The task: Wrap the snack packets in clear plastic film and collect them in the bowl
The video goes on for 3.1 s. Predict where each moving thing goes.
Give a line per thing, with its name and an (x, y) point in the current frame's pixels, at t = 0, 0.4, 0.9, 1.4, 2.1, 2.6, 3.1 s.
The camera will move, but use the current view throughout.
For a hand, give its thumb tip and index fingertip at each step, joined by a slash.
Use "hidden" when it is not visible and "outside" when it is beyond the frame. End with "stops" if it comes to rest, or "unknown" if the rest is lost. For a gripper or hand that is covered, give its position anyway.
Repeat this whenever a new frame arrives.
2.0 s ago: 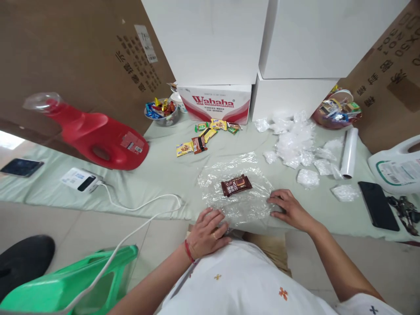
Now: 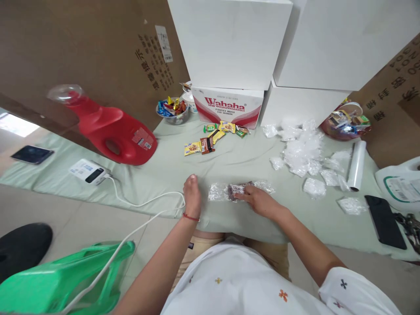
dark brown snack packet: (240, 191) (238, 188) (246, 184) (250, 181) (260, 187) (299, 167) (350, 124)
clear plastic film sheet: (239, 191) (240, 187) (247, 183) (252, 184) (260, 187) (300, 166) (351, 124)
left hand: (199, 179)/(204, 179) (229, 187)/(225, 192) (234, 185)/(232, 177) (248, 188)/(250, 189) (254, 185)/(250, 183) (255, 186)/(250, 183) (221, 203)/(221, 199)
right hand: (247, 197)/(234, 196) (245, 204)/(238, 202) (257, 181)/(261, 172) (252, 186)/(250, 184) (265, 187)/(258, 182) (304, 170)/(302, 165) (365, 113)/(361, 120)

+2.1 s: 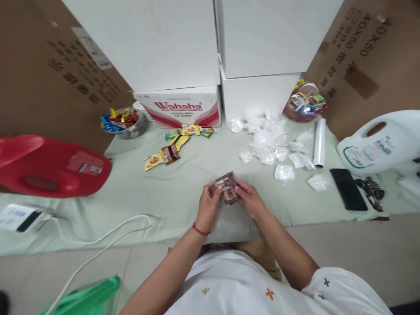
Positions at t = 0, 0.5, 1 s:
dark brown snack packet: (228, 188) (264, 158) (308, 105)
clear plastic film sheet: (228, 188) (264, 158) (308, 105)
left hand: (220, 188)/(218, 185) (222, 188)/(219, 185) (193, 213)/(194, 209)
right hand: (232, 187)/(227, 182) (268, 160)/(267, 156) (317, 93)/(316, 100)

